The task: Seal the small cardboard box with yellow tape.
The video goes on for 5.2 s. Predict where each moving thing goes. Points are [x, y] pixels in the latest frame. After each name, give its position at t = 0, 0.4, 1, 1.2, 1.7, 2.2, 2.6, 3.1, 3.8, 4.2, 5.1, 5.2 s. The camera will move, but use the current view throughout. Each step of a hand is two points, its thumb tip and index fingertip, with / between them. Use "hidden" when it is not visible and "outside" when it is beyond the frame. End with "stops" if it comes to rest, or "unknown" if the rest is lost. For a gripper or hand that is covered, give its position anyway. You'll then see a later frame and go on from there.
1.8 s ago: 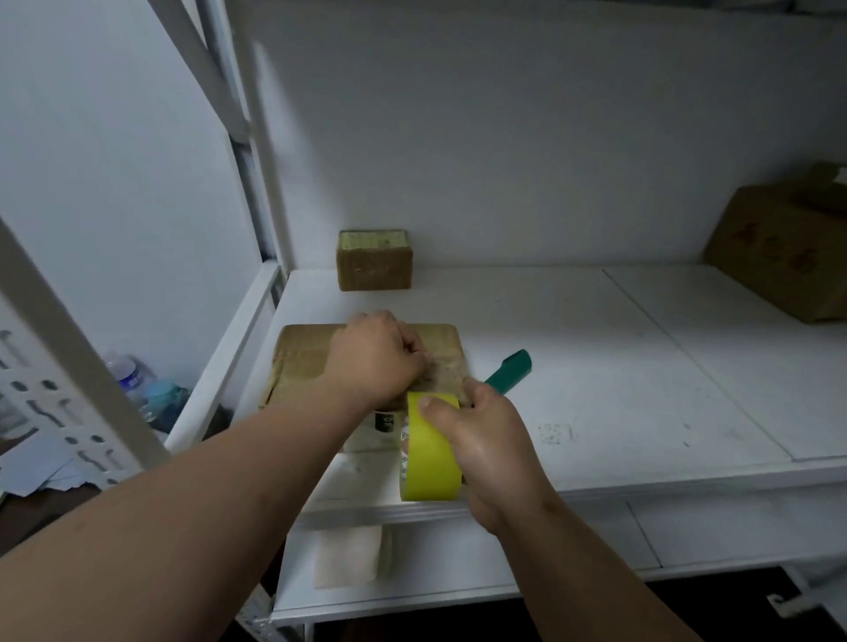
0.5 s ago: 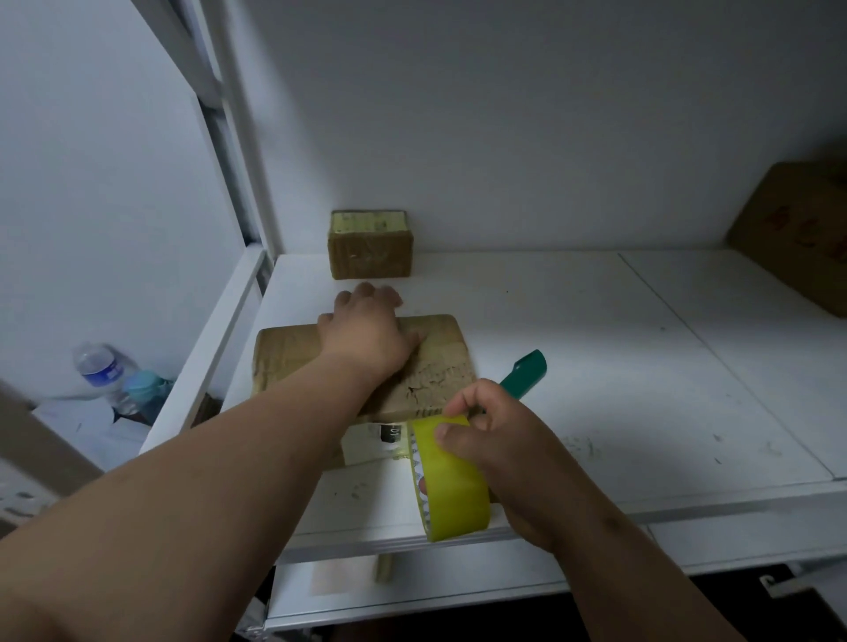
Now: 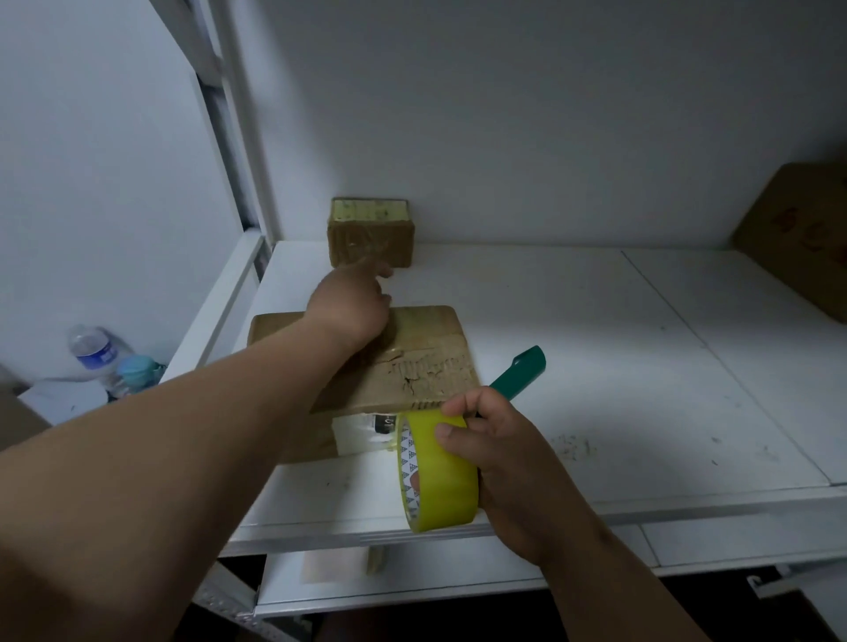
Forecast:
long cardboard box with white label: [368, 379] [357, 380] [348, 402] [326, 450] [339, 426] [334, 415] [318, 444] [318, 435] [314, 429] [305, 405] [314, 411] [315, 409]
yellow tape roll: [438, 470] [441, 475] [433, 495] [457, 453] [406, 334] [424, 522] [402, 398] [411, 570] [406, 542] [383, 446] [388, 430] [417, 463]
left hand: [390, 288]/[393, 272] [431, 379]/[448, 328] [388, 426]/[432, 369] [388, 415]/[411, 418] [371, 430]/[362, 320] [359, 386]/[356, 319] [342, 374]/[364, 319] [358, 450]/[372, 356] [343, 396]/[378, 363] [323, 435]/[338, 328] [325, 376]/[320, 310] [326, 377]/[326, 300]
right hand: [431, 434]/[438, 418] [436, 434]/[445, 420] [431, 486]/[426, 482] [467, 516]/[441, 433] [415, 298]/[397, 332] [417, 480]/[424, 509] [401, 390]/[400, 398] [407, 568]/[405, 550] [405, 597]/[385, 496] [380, 429]/[383, 446] [380, 390]/[395, 418] [415, 445]/[414, 440]

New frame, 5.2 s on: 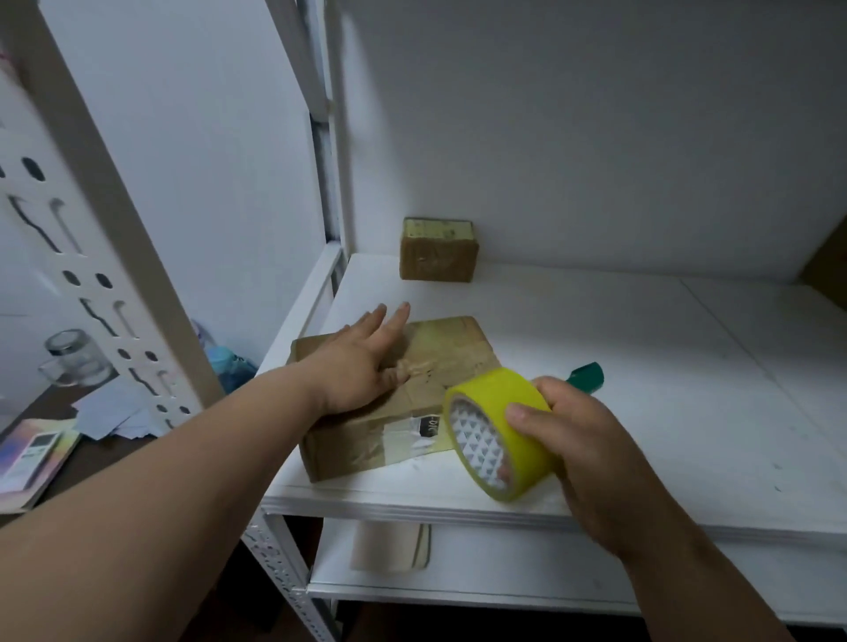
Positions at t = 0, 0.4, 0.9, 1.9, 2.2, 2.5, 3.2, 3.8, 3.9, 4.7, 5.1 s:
long cardboard box with white label: [394, 394] [402, 388] [408, 383] [396, 343] [435, 389] [438, 391] [440, 375] [415, 342] [414, 340] [415, 335] [406, 336]
yellow tape roll: [499, 433] [483, 488] [482, 480] [474, 373] [489, 312] [495, 313] [478, 457] [458, 419] [457, 418] [437, 415] [439, 438]
left hand: [406, 367]/[409, 302] [463, 419]/[448, 349] [457, 400]/[468, 355] [379, 378]/[395, 312] [413, 350]/[406, 299] [439, 385]/[432, 314] [483, 356]/[439, 317] [472, 337]/[457, 289] [476, 330]/[456, 284] [439, 348]/[412, 342] [441, 376]/[441, 385]
right hand: [501, 416]/[495, 416] [474, 445]/[474, 456] [481, 449]/[464, 454] [477, 368]/[475, 372] [494, 298]/[486, 297] [513, 281]/[484, 302] [478, 399]/[474, 430] [467, 401]/[470, 432] [463, 402]/[464, 434] [501, 339]/[515, 317] [463, 331]/[458, 294]

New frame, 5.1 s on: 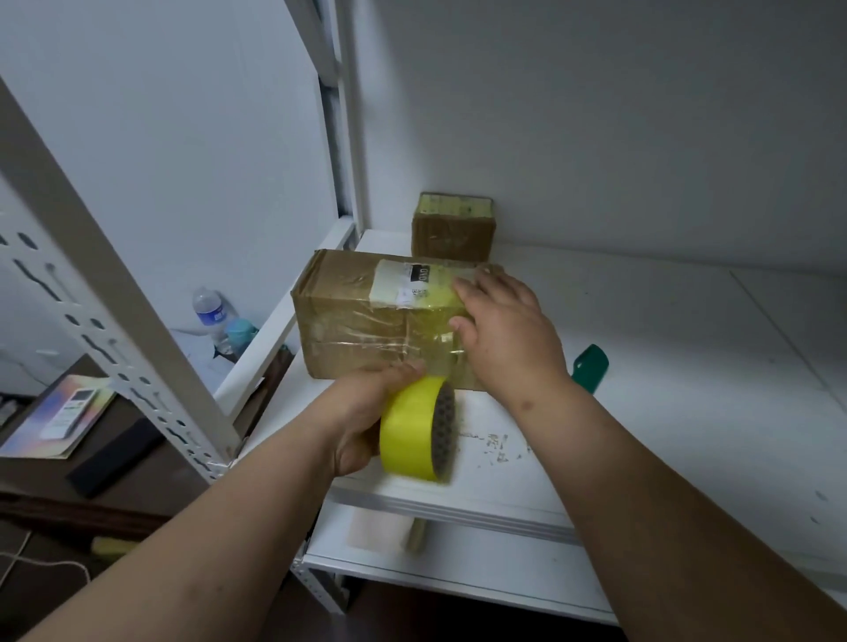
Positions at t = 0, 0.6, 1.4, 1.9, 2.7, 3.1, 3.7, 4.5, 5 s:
yellow tape roll: [417, 428] [416, 428] [417, 432] [404, 436] [376, 479] [362, 544] [374, 550] [357, 554] [357, 554]
green utility knife: [588, 372] [588, 372] [487, 369] [480, 369] [544, 430] stops
left hand: [426, 362]/[430, 372] [426, 361]/[429, 372] [431, 375]/[431, 375] [415, 382]/[416, 379] [397, 409]/[398, 415] [372, 458]/[355, 478] [338, 476]/[310, 487] [413, 334]/[393, 288] [332, 252]/[292, 244]
right hand: [456, 315]/[455, 275] [579, 386]/[549, 339] [488, 359]/[468, 349] [497, 365]/[477, 364] [405, 409]/[405, 420] [382, 442]/[378, 456] [382, 463]/[391, 467] [439, 336]/[461, 288] [453, 286]/[483, 263]

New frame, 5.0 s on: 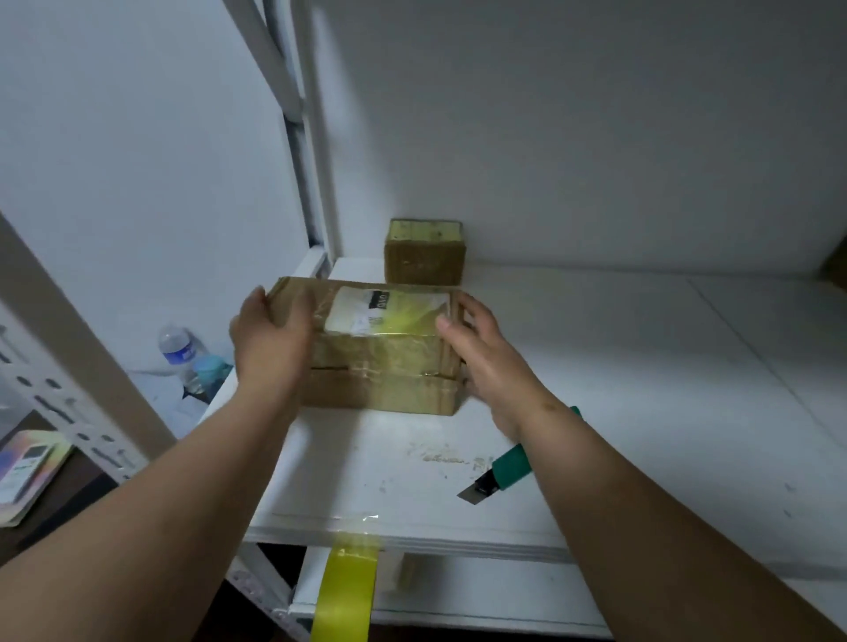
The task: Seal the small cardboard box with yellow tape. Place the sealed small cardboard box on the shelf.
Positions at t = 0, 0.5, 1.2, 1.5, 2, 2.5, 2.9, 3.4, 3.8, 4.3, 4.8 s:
long cardboard box with white label: [373, 344] [802, 294] outside outside outside hidden hidden hidden hidden hidden hidden
small cardboard box with yellowish label: [425, 252] [425, 252] [425, 252] [425, 252] [425, 252] [425, 252] [425, 252] [423, 255] [403, 268] [393, 303] [368, 388]
left hand: [306, 286]/[265, 280] [685, 234]/[690, 208] outside outside outside [700, 310]/[650, 268] [445, 309]/[410, 284] [347, 276]/[330, 250] [352, 260]/[338, 256] [331, 299]/[351, 341] [265, 331]/[299, 348]
right hand: [430, 314]/[458, 288] outside outside outside outside [760, 348]/[729, 323] [497, 315]/[483, 283] [443, 266]/[444, 250] [401, 272]/[424, 252] [416, 306]/[419, 273] [447, 394]/[432, 366]

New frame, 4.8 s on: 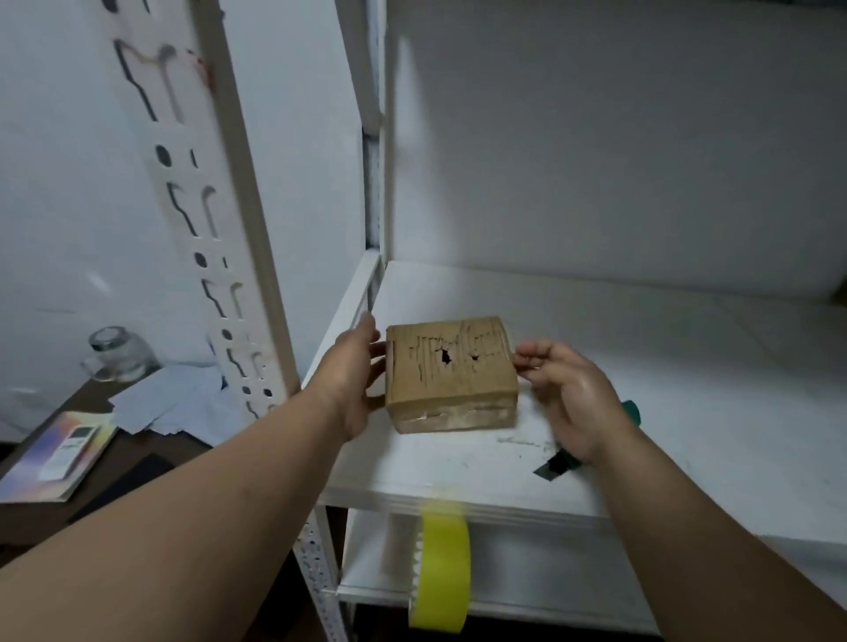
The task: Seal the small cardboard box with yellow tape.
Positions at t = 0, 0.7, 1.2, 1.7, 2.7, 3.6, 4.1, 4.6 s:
yellow tape roll: [441, 571] [441, 571] [441, 571] [451, 571] [486, 412] [482, 467] [473, 460] [484, 427]
small cardboard box with yellowish label: [450, 373] [462, 405] [449, 395] [449, 395] [449, 395] [450, 387] [452, 382] [445, 379]
left hand: [367, 316]/[392, 334] [408, 398]/[383, 443] [389, 413]/[396, 459] [454, 507]/[438, 523] [457, 320]/[452, 324] [427, 327]/[427, 340] [469, 364]/[443, 346] [443, 408]/[438, 349]
right hand: [527, 380]/[514, 354] [510, 444]/[515, 470] [450, 513]/[471, 544] [431, 521]/[436, 536] [505, 423]/[503, 404] [474, 410]/[471, 432] [473, 400]/[463, 428] [513, 440]/[485, 420]

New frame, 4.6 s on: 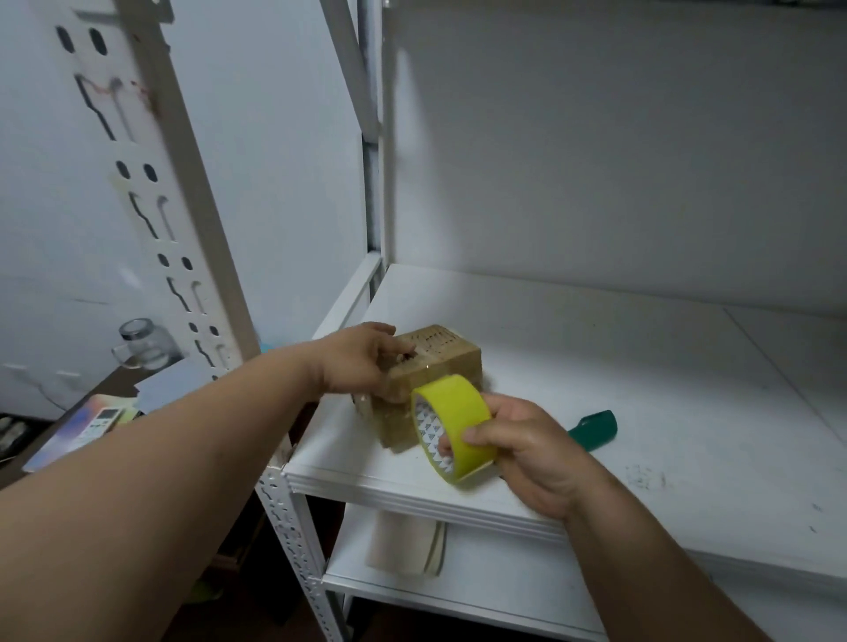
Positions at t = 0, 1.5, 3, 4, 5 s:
yellow tape roll: [454, 428] [486, 441] [457, 372] [459, 443] [450, 458]
small cardboard box with yellowish label: [418, 379] [442, 369] [407, 367] [407, 388] [405, 382]
left hand: [406, 406]/[414, 350] [422, 372]/[412, 335] [419, 354]/[409, 315] [379, 336]/[375, 354] [422, 395]/[415, 350]
right hand: [461, 439]/[441, 419] [483, 392]/[485, 416] [456, 349]/[454, 361] [450, 422]/[444, 414] [442, 384]/[425, 360]

